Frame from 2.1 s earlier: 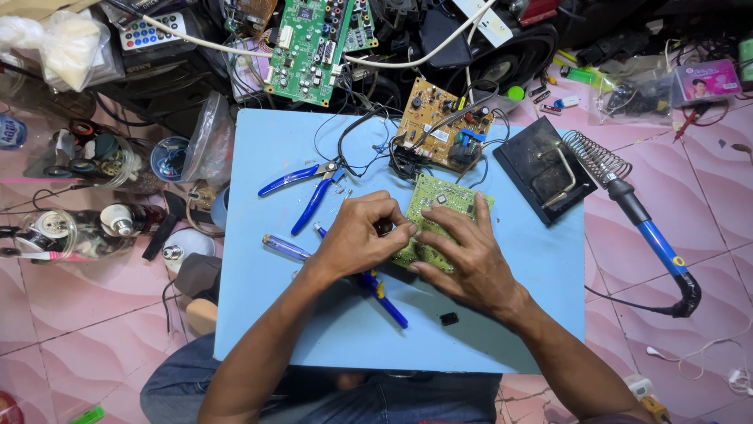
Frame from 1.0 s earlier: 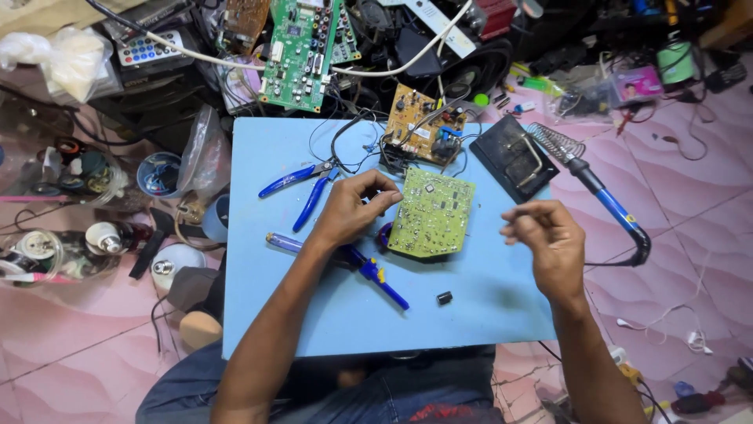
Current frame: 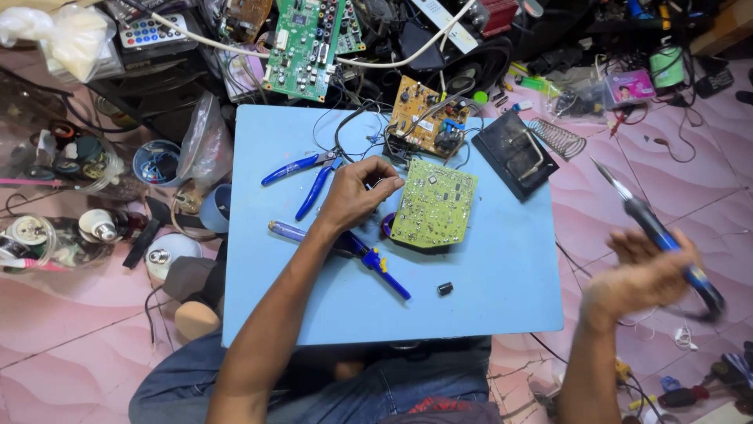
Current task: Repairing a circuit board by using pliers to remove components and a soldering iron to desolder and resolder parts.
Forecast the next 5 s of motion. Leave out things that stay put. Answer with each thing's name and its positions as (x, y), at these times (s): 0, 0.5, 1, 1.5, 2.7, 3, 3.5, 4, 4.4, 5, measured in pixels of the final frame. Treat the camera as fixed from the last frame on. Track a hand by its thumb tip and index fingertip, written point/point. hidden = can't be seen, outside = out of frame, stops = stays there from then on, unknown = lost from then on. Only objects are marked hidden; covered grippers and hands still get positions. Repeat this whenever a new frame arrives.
blue soldering iron: (659, 236) (550, 218) (522, 194) (517, 199) (518, 201) (520, 203) (511, 206) stops
thin solder wire: (402, 181) (405, 199) (407, 209) (408, 212) stops
left hand: (400, 183)/(397, 184) (400, 200)/(401, 197) (400, 210)/(398, 207) (401, 214)/(398, 212) stops
right hand: (687, 257)/(672, 229) (568, 221)/(549, 202) (519, 196)/(517, 189) (513, 212)/(516, 200) (520, 200)/(515, 201) (521, 205)/(516, 207) (509, 207)/(509, 211) (503, 210)/(506, 210) (504, 211)/(508, 211) (500, 217)/(505, 212)

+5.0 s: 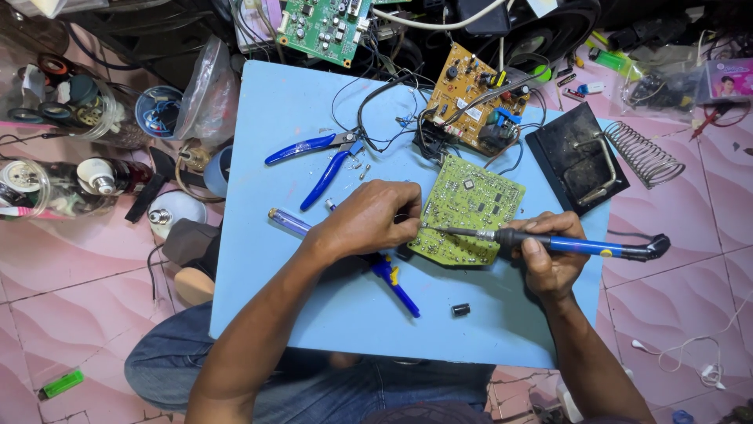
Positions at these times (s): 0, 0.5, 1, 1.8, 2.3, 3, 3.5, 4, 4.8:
blue soldering iron: (541, 241) (540, 248) (540, 252) (540, 255) (538, 263) (538, 269) stops
right hand: (528, 238)/(534, 232) (524, 248)/(530, 238) (523, 252)/(528, 242) (517, 255)/(523, 245) (515, 261)/(519, 250) (514, 268)/(514, 257) (513, 274)/(511, 260) stops

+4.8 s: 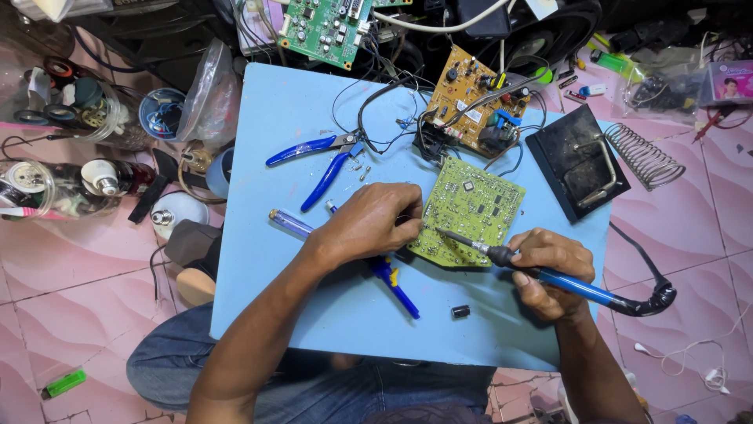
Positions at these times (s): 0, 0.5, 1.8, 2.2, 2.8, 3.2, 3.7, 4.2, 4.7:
thin solder wire: (426, 226) (425, 226) (424, 224) (424, 224) (424, 223) (419, 217) (405, 213) (388, 208) (388, 208)
left hand: (415, 224)/(409, 223) (415, 224)/(409, 222) (415, 219)/(412, 216) (414, 219)/(412, 216) (414, 219)/(410, 216) (412, 213)/(409, 209) (402, 189)/(403, 175) (356, 253)/(378, 237) (383, 259)/(397, 253)

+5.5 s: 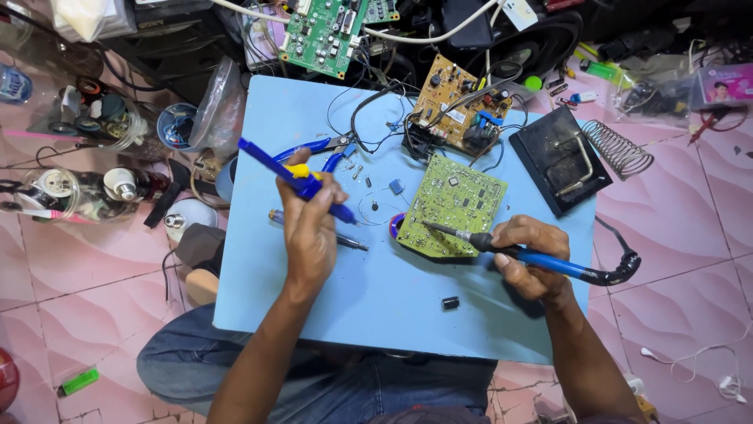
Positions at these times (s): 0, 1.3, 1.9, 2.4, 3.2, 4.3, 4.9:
blue and yellow desoldering pump: (301, 183) (311, 179) (334, 216) (351, 232) (356, 243) (362, 246) (345, 237)
left hand: (326, 189)/(309, 151) (323, 181)/(326, 159) (356, 208)/(350, 195) (383, 223)/(373, 212) (386, 234)/(375, 222) (395, 236)/(383, 230) (370, 226)/(360, 218)

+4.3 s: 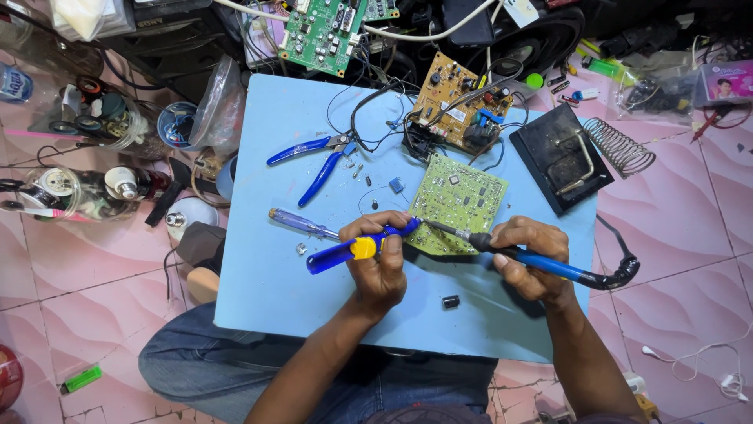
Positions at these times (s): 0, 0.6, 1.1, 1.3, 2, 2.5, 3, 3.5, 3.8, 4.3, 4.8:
blue soldering iron: (524, 256) (528, 255) (545, 246) (546, 244) (543, 267) (525, 287) (516, 286) stops
blue and yellow desoldering pump: (364, 246) (346, 237) (348, 159) (398, 155) (407, 183) stops
left hand: (397, 236)/(385, 229) (372, 226)/(362, 218) (378, 162)/(372, 154) (410, 177)/(398, 174) (417, 210)/(397, 216) (413, 204)/(400, 213) stops
right hand: (495, 254)/(492, 246) (500, 252)/(497, 242) (523, 240)/(529, 231) (529, 239)/(529, 232) (516, 261)/(538, 251) (510, 276)/(520, 273) (497, 274)/(505, 272) (489, 275)/(498, 273) stops

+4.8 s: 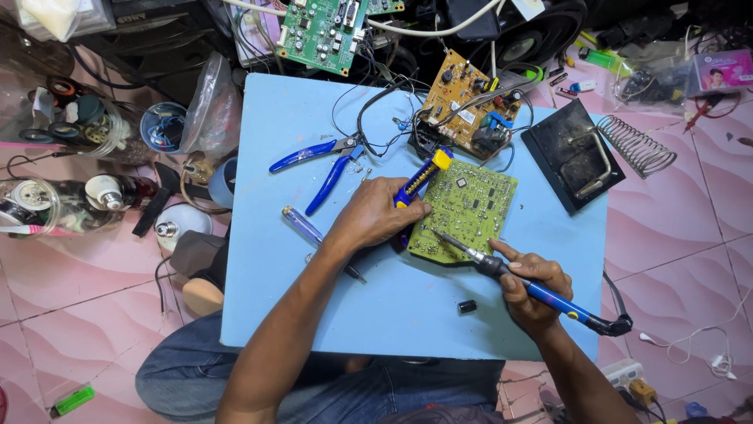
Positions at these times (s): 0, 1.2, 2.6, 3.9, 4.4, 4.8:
blue and yellow desoldering pump: (416, 185) (376, 170) (331, 171) (380, 179) (387, 186) (387, 185)
left hand: (423, 208)/(411, 214) (400, 170)/(395, 160) (299, 158)/(347, 168) (408, 182)/(399, 174) (421, 191)/(411, 183) (414, 186)/(405, 178)

